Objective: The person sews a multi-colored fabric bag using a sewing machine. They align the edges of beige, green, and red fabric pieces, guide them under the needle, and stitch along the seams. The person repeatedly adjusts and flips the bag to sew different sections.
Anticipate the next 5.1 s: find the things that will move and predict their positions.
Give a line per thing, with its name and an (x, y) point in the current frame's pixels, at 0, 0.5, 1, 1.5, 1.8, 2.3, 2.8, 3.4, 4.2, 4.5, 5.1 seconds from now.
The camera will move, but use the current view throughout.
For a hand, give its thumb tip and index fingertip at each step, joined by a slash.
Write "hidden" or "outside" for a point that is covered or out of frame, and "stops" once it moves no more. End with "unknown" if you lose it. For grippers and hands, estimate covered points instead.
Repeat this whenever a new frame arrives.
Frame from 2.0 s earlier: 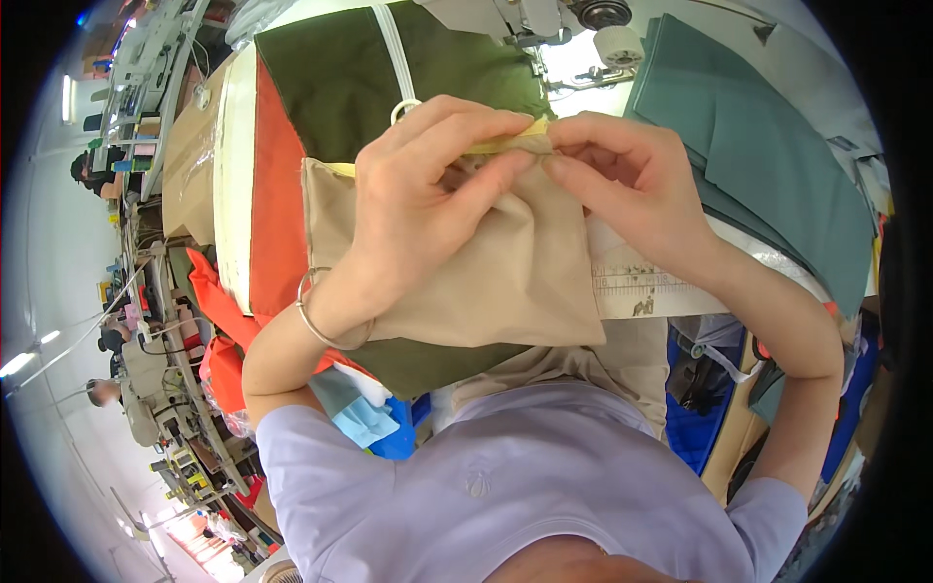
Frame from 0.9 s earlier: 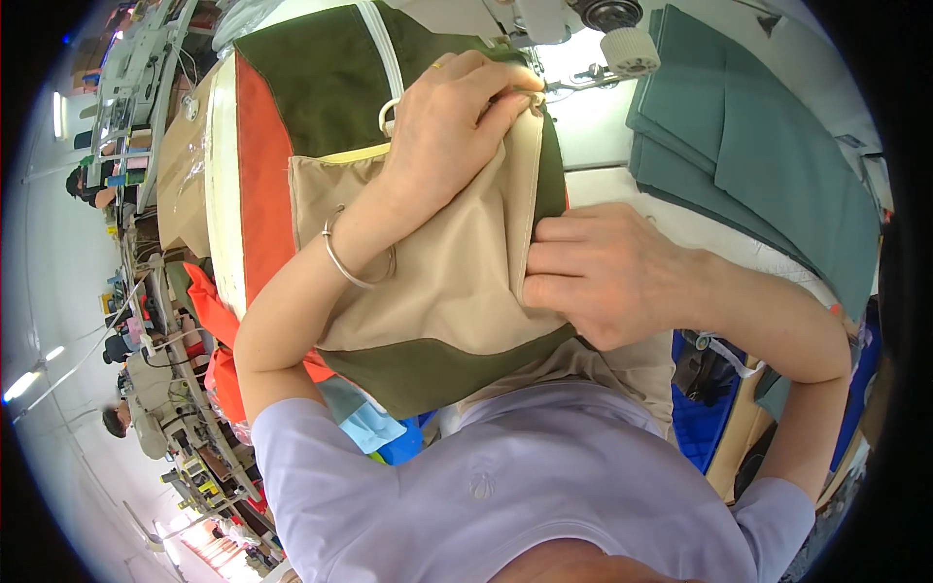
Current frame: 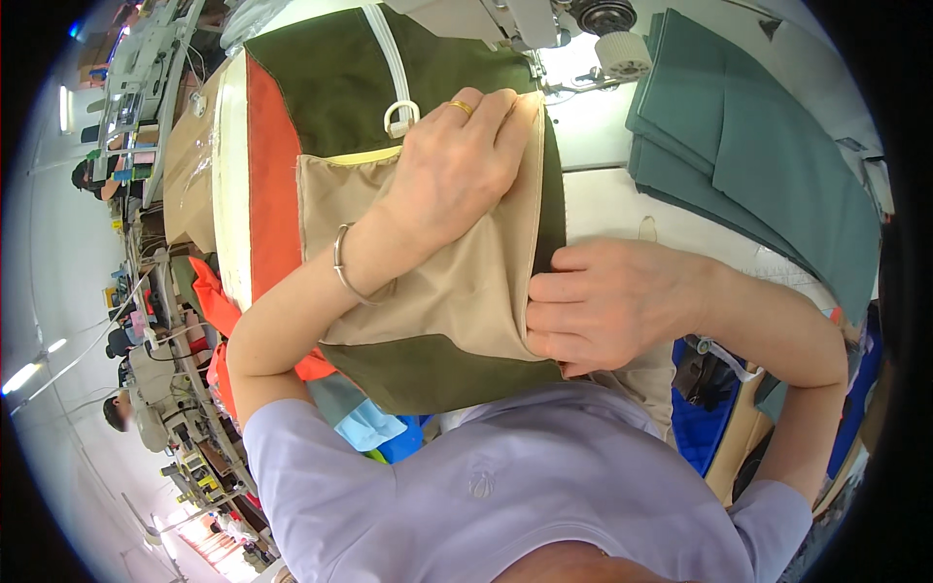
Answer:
beige, green and orange bag panel with zipper: (437, 262) (434, 259) (440, 257) (446, 252) (442, 249) (445, 239) (436, 233) (439, 230) (440, 225) (445, 228) (453, 236)
left hand: (490, 134)/(527, 102) (492, 133)/(528, 107) (505, 123)/(540, 104) (501, 117)/(538, 98) (498, 123)/(535, 103) (502, 121)/(539, 107) (514, 111)/(546, 99) (507, 97)/(540, 86) (500, 89)/(530, 82) (499, 90)/(537, 85) (503, 104)/(543, 100)
right hand: (563, 343)/(553, 327) (554, 215)/(535, 194) (576, 222)/(550, 196) (574, 218)/(550, 193) (571, 223)/(551, 198) (575, 221)/(551, 193) (574, 209)/(553, 185) (576, 192)/(554, 169) (574, 176)/(555, 155) (652, 33)/(649, 17) (652, 30)/(654, 9)

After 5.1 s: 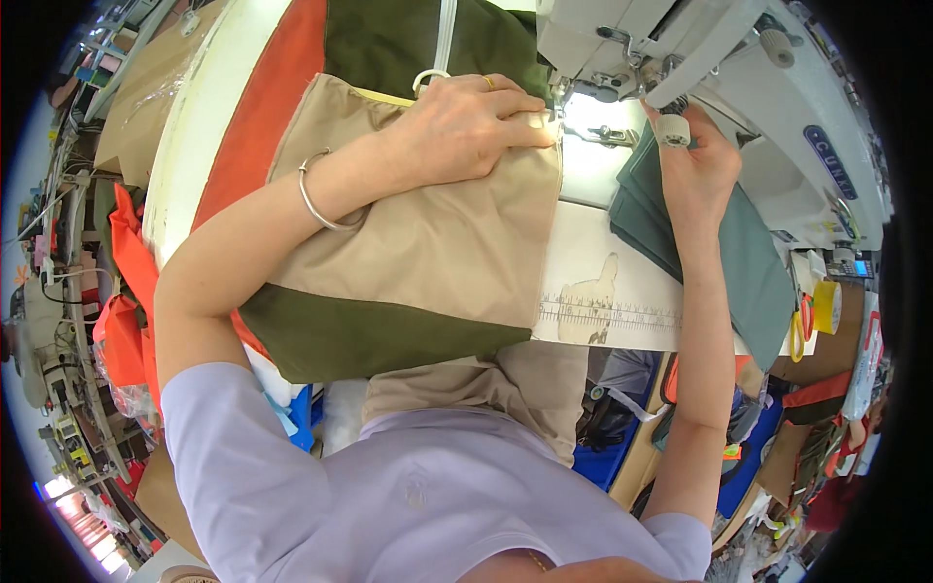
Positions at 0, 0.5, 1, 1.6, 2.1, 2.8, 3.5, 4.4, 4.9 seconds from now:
beige, green and orange bag panel with zipper: (415, 233) (409, 238) (383, 307) (411, 179) (392, 184) (396, 158) (411, 161) (409, 163) (410, 224)
left hand: (505, 127)/(544, 136) (519, 133)/(558, 122) (475, 213)/(514, 219) (480, 224)/(505, 222) (477, 231)/(530, 217) (500, 218)/(539, 203) (495, 212)/(535, 188) (487, 209)/(534, 207) (489, 177)/(535, 172)
right hand: (655, 113)/(662, 98) (495, 367)/(504, 337) (439, 490)/(413, 468) (518, 303)/(523, 283) (531, 336)/(526, 303) (543, 307)/(536, 279) (550, 292)/(550, 264) (544, 331)/(539, 306) (551, 298)/(542, 272)

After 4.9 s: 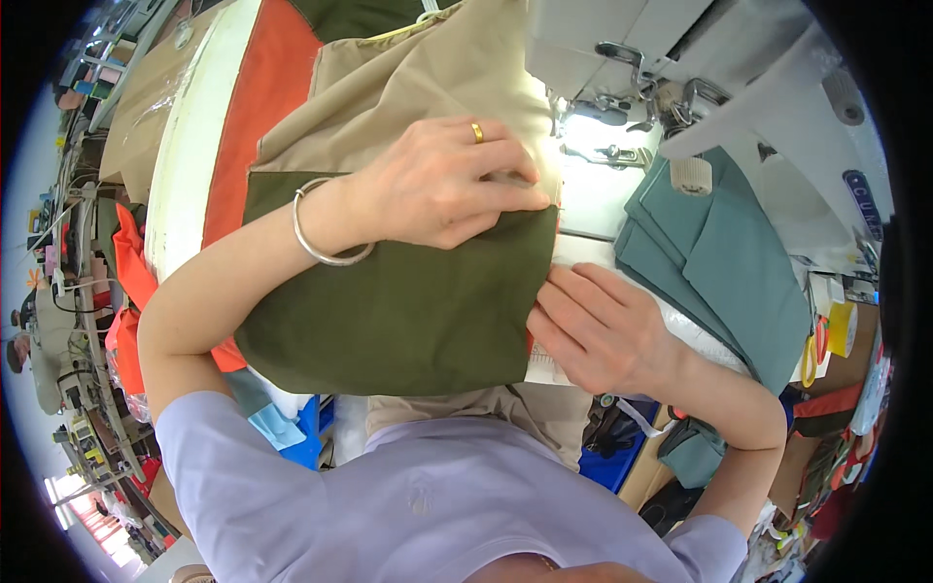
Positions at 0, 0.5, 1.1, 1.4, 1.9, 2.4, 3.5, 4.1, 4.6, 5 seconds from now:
beige, green and orange bag panel with zipper: (401, 255) (397, 223) (399, 236) (393, 232) (408, 296) (378, 281) (385, 318) (391, 253) (392, 227) (397, 238)
left hand: (486, 200)/(535, 196) (502, 126)/(540, 127) (509, 140)/(540, 129) (507, 138)/(541, 124) (433, 261)/(466, 208) (366, 145)/(383, 95) (476, 261)/(528, 228) (495, 285)/(541, 243) stops
right hand: (551, 331)/(541, 306) (565, 266)/(549, 238) (567, 259)/(555, 233) (566, 257)/(552, 230) (453, 384)/(451, 339) (412, 473)/(396, 433) (420, 480)/(409, 453) (439, 436)/(432, 412) (449, 426)/(438, 396) (444, 423)/(435, 401)

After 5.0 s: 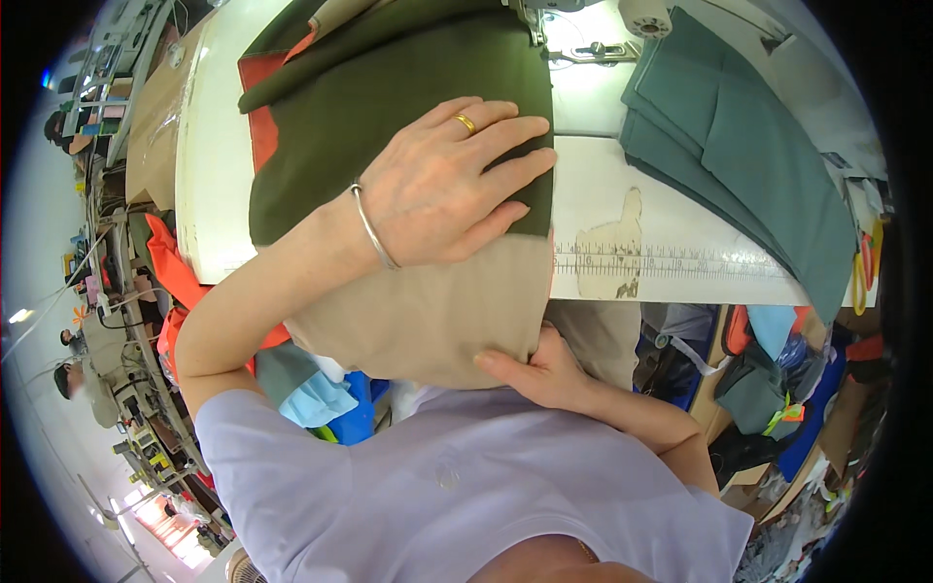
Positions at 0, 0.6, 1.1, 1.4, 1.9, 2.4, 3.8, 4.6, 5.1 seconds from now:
beige, green and orange bag panel with zipper: (401, 175) (395, 218) (391, 179) (389, 176) (407, 201) (387, 150) (399, 188) (387, 142) (382, 151)
left hand: (504, 207)/(551, 155) (476, 139)/(520, 103) (475, 190)/(521, 170) (479, 194)/(526, 171) (489, 104)/(531, 90) (452, 243)/(534, 190) (495, 299)/(497, 293) (510, 176)/(517, 166) (500, 157)/(519, 133)
right hand: (476, 361)/(467, 341) (425, 456)/(379, 410) (445, 413)/(437, 388) (444, 426)/(439, 397) (454, 389)/(440, 362) (444, 420)/(430, 387) (460, 425)/(450, 401) (467, 347)/(457, 334) (511, 377)/(483, 368)

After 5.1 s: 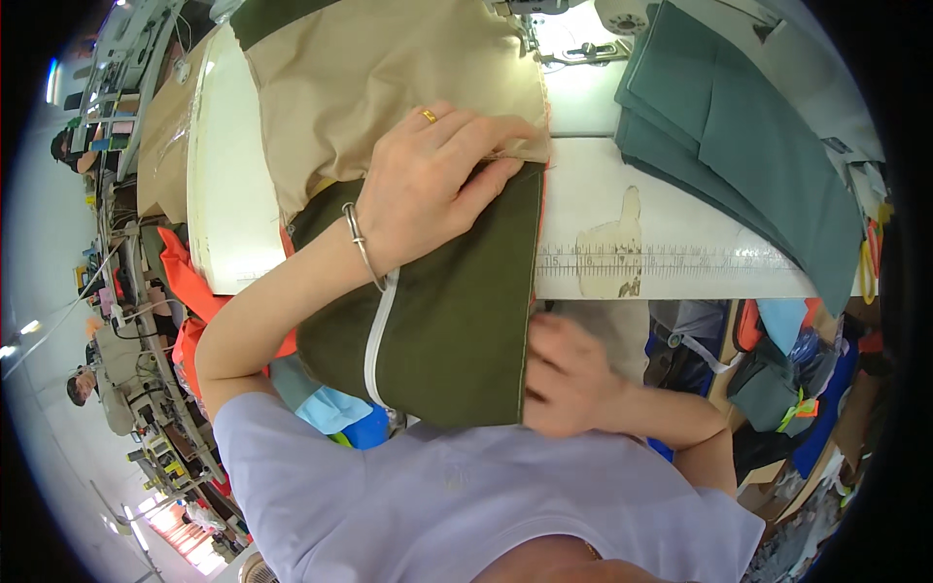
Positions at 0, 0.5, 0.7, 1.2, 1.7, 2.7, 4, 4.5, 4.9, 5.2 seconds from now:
beige, green and orange bag panel with zipper: (386, 160) (392, 145) (394, 145) (398, 139) (402, 136) (398, 114) (421, 157) (427, 137) (431, 138) (419, 138)
left hand: (500, 162)/(518, 137) (499, 160)/(516, 148) (498, 178)/(525, 167) (481, 182)/(522, 163) (469, 191)/(525, 175) (494, 156)/(535, 137) (497, 58)/(522, 51) (493, 47)/(525, 40) (494, 57)/(523, 53) (499, 52)/(527, 44)
right hand: (518, 378)/(490, 370) (530, 296)/(525, 273) (531, 296)/(525, 274) unknown

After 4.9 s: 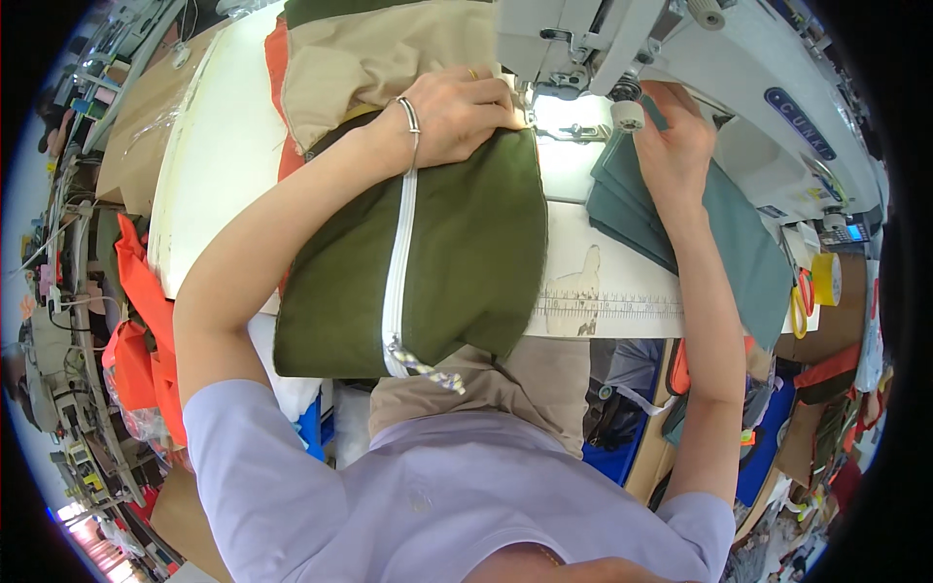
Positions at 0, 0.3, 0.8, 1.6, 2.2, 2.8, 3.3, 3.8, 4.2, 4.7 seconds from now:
beige, green and orange bag panel with zipper: (415, 182) (403, 180) (342, 153) (347, 35) hidden hidden hidden hidden hidden hidden
olive green and orange fabric panel: hidden hidden (114, 320) (114, 320) (123, 324) (144, 291) (65, 321) (72, 351) (157, 515) (127, 460)
left hand: (487, 119)/(513, 120) (491, 115)/(517, 113) (427, 137)/(448, 125) (456, 57)/(486, 47) (131, 224)/(117, 213) (138, 291)/(135, 290) unknown
right hand: (619, 95)/(633, 80) (628, 107)/(634, 100) (612, 134)/(616, 139) (603, 182)/(594, 180) (595, 180)/(585, 177) (496, 351)/(509, 348) (495, 300)/(511, 292) (379, 348)/(368, 246) (344, 297)/(357, 203) (716, 88)/(645, 56)

